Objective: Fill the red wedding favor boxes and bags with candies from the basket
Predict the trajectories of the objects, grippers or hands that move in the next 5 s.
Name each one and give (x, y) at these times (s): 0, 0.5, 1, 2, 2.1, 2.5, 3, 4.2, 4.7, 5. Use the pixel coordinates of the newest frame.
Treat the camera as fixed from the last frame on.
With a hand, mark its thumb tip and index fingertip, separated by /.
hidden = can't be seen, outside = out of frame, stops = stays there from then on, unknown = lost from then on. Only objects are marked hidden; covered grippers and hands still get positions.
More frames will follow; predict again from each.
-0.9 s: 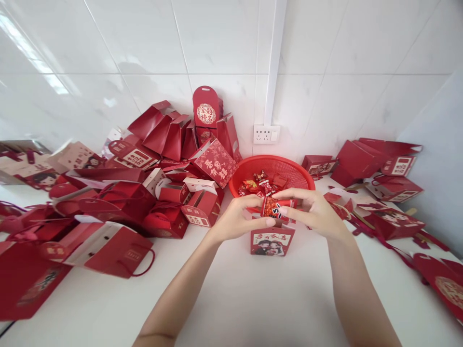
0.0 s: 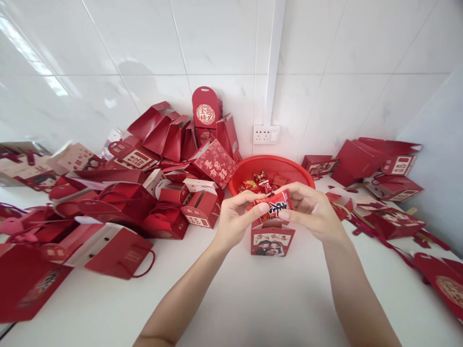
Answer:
red and white jujube candy packet: (273, 206) (277, 205) (273, 201) (270, 194) (270, 194) (268, 193) (262, 198) (260, 197) (262, 191) (264, 191)
left hand: (269, 206)/(268, 199) (274, 208)/(272, 199) (267, 201)/(268, 197) (269, 203)/(269, 201) (269, 204)/(269, 201) (269, 202)/(267, 206) (263, 203)/(264, 191) (256, 191)/(257, 187) (265, 197)/(267, 196) (265, 197)/(265, 196)
right hand: (277, 212)/(276, 198) (277, 210)/(272, 195) (277, 206)/(275, 188) (273, 201)/(274, 194) (273, 201)/(274, 193) (275, 198)/(278, 193) (266, 204)/(271, 200) (268, 196)/(265, 197) (273, 192)/(270, 190) (273, 193)/(271, 191)

